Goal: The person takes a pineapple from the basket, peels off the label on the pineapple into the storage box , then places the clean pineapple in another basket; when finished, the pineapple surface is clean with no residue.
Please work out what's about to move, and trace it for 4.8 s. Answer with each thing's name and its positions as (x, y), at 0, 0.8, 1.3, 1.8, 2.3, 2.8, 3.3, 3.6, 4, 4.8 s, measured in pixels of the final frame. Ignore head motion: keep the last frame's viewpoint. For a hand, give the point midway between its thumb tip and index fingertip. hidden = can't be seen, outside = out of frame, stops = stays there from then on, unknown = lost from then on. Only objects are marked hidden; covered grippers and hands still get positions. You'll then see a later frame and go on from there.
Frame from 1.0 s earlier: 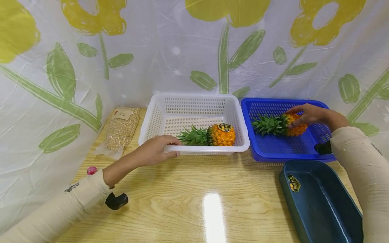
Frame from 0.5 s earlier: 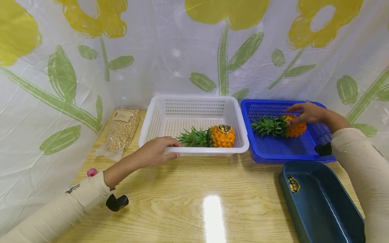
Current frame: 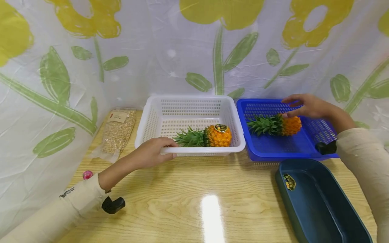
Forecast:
left hand: (174, 152) (173, 152) (159, 137) (149, 132) (147, 132) unknown
right hand: (276, 109) (248, 114) (229, 115) (216, 118) (210, 120) (209, 121) (205, 127) (204, 132) stops

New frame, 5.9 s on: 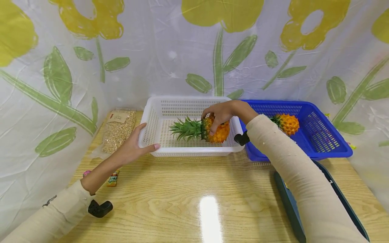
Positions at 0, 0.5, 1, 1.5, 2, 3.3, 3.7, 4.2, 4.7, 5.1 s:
orange pineapple with green crown: (203, 130) (203, 126) (205, 134) (206, 138) (208, 160) (205, 181) (205, 181) (205, 181) stops
right hand: (200, 127) (200, 123) (202, 131) (206, 136) (207, 159) (207, 180) (205, 179) (204, 178) (205, 176) (206, 174)

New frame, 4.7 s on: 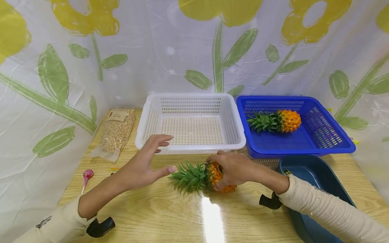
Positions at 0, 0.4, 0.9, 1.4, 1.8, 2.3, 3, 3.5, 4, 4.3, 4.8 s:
round black and yellow label: (221, 169) (221, 169) (221, 169) (221, 169) (221, 169) (221, 169) (227, 165) stops
left hand: (170, 151) (186, 165) (193, 170) (193, 173) stops
right hand: (206, 174) (207, 172) (207, 170) (208, 168) (215, 166) (223, 160) (222, 162) (221, 164) (221, 165) (223, 165) (225, 164)

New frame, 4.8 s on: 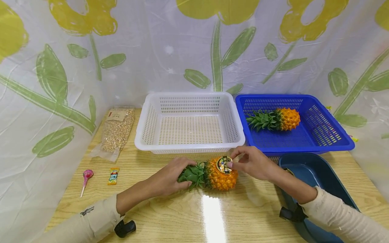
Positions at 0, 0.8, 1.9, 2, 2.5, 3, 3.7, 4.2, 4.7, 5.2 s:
round black and yellow label: (225, 165) (225, 166) (251, 166) (256, 167) (276, 171) (292, 177) (302, 193) (301, 197) stops
right hand: (224, 163) (225, 164) (248, 163) (252, 163) (272, 167) (291, 173) (299, 187) (300, 191) (301, 188) (293, 173)

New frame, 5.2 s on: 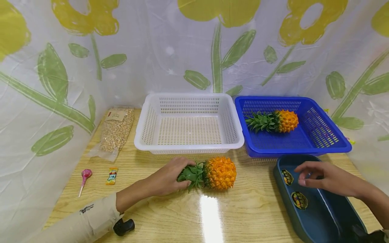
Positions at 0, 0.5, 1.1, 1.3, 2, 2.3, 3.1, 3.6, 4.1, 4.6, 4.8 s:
orange pineapple with green crown: (206, 174) (206, 174) (206, 173) (206, 173) (206, 174) (206, 173) (206, 173) (209, 174) (215, 174) (222, 172) (227, 170)
left hand: (189, 172) (190, 172) (189, 172) (189, 172) (189, 172) (189, 172) (189, 171) (189, 166) (180, 153) (173, 145) (171, 144)
right hand: (291, 174) (259, 167) (228, 164) (220, 165) (204, 170) (206, 171) (207, 170) (211, 171) (218, 172) (225, 169) (230, 168)

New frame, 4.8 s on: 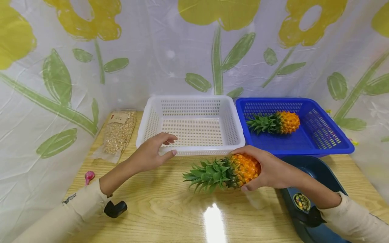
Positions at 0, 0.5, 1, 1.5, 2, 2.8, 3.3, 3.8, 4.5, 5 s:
orange pineapple with green crown: (228, 171) (244, 157) (257, 145) (268, 133) (284, 125) (291, 124) (292, 126) (291, 130) (290, 134) (288, 135)
right hand: (231, 169) (246, 154) (258, 142) (267, 132) (283, 122) (292, 120) (293, 122) (291, 125) (288, 130) (285, 131)

